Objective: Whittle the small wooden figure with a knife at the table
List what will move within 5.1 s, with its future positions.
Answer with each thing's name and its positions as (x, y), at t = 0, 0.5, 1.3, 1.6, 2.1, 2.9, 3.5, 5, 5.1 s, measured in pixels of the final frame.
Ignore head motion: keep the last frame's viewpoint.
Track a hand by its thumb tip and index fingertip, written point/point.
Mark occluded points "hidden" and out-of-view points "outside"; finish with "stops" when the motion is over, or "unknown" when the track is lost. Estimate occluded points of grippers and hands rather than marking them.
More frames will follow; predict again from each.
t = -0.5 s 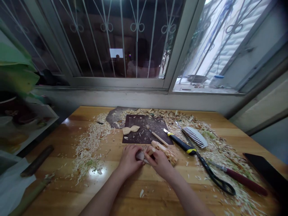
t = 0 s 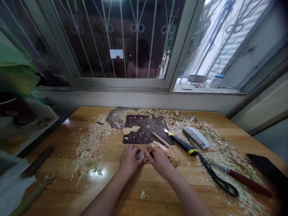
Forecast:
small wood-handled carving chisel: (148, 151) (148, 146) (148, 148) (149, 148) (147, 146) (147, 147) (147, 148) (145, 147) (145, 146)
thick mottled chunk of wood: (166, 154) (166, 154) (167, 144) (181, 122) (173, 120) (145, 135) (182, 120) (161, 143) (163, 125)
left hand: (145, 160)/(142, 151) (146, 152)/(149, 148) (149, 155)/(148, 154) (149, 154)/(148, 153) (149, 155)/(147, 155) (148, 156)/(148, 156) (149, 156)/(147, 155) (151, 153)/(150, 146) (151, 155)/(150, 147)
right hand: (146, 150)/(145, 153) (144, 149)/(146, 151) (173, 147)/(168, 138) (178, 132)/(187, 111) (162, 139)/(167, 113) (152, 142)/(149, 120) (163, 136)/(169, 112) (165, 137)/(155, 131) (163, 129)/(162, 117)

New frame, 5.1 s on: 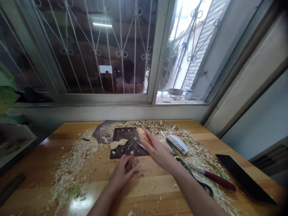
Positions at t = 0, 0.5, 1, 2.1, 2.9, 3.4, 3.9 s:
thick mottled chunk of wood: (144, 137) (138, 125) (135, 125) (126, 149) (133, 128) (129, 150) (133, 134)
left hand: (137, 168)/(137, 160) (137, 167)/(136, 159) (134, 165)/(135, 166) stops
right hand: (144, 141)/(143, 130) (134, 133)/(138, 116) (128, 137)/(131, 130) (127, 151)/(130, 131) (129, 143)/(136, 122) (129, 148)/(135, 127) (128, 149)/(133, 127)

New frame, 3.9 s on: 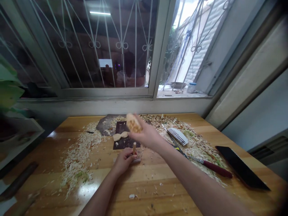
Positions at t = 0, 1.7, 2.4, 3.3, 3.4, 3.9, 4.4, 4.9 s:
small flat wooden carving block: hidden (129, 159) (129, 158) (124, 150) (123, 148) (132, 154) (135, 157) (138, 161)
small wood-handled carving chisel: hidden hidden (134, 151) (134, 152) (134, 151) (139, 154) hidden hidden
thick mottled chunk of wood: (134, 124) (130, 137) (154, 155) (159, 156) stops
right hand: (130, 138)/(134, 119) (132, 136)/(135, 118) (154, 158)/(152, 145) (140, 153)/(136, 156) (140, 152)/(137, 155) (137, 153)/(137, 157) (139, 156)/(137, 157) (142, 158)/(141, 162)

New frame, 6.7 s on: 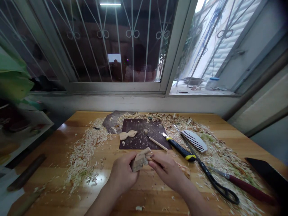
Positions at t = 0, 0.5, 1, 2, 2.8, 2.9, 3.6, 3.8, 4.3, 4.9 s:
small flat wooden carving block: (140, 160) (139, 157) (134, 154) (136, 157) (134, 159) (133, 157) (133, 155) (135, 159) stops
small wood-handled carving chisel: (150, 160) (149, 158) (143, 157) (145, 162) (144, 162) (142, 161) (141, 160) (147, 159) stops
left hand: (136, 167)/(142, 163) (135, 167)/(142, 159) (135, 165)/(139, 159) (134, 168)/(141, 158) (136, 167)/(138, 161) (136, 166)/(138, 160) (134, 164)/(136, 161) (134, 164)/(138, 159) (139, 164)/(142, 160) (137, 163)/(143, 159)
right hand: (149, 162)/(152, 169) (147, 161)/(151, 170) (144, 160)/(146, 168) (144, 164)/(145, 172) (141, 165)/(143, 172) (140, 163)/(142, 171) (140, 161)/(142, 170) (144, 162)/(146, 168) stops

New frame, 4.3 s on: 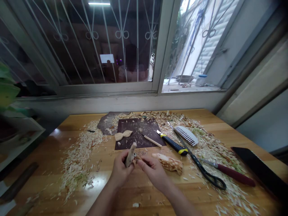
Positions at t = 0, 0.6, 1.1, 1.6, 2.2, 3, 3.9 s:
small flat wooden carving block: (130, 155) (130, 156) (128, 152) (132, 158) (130, 163) (132, 165) (124, 158)
small wood-handled carving chisel: (140, 158) (141, 158) (137, 156) (141, 159) (142, 161) (145, 162) (133, 162)
left hand: (133, 162)/(136, 158) (132, 162)/(137, 157) (130, 161)/(133, 158) (131, 164)/(134, 159) (125, 165)/(128, 159) (125, 167)/(128, 162) (125, 167)/(129, 162)
right hand: (139, 160)/(137, 166) (140, 159)/(138, 166) (137, 158)/(134, 162) (139, 161)/(135, 163) (141, 164)/(141, 168) (142, 164)/(142, 167) (134, 165)/(137, 174)

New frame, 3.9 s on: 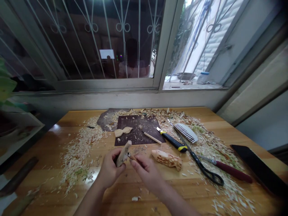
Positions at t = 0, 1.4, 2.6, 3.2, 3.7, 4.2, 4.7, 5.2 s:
small flat wooden carving block: (124, 154) (132, 159) (109, 144) (117, 147) (113, 145) stops
small wood-handled carving chisel: (133, 158) (147, 158) (179, 150) (153, 148) (137, 174) (143, 161) (145, 151) (149, 146)
left hand: (125, 163)/(129, 158) (132, 166)/(136, 161) (120, 155)/(119, 153) (124, 154)/(122, 151) (121, 152)/(119, 149) stops
right hand: (134, 160)/(137, 169) (144, 161)/(152, 169) (174, 152)/(180, 160) (153, 151)/(156, 158) (140, 174)/(145, 185) (144, 160)/(142, 171) (145, 156)/(141, 156) (148, 149)/(146, 152)

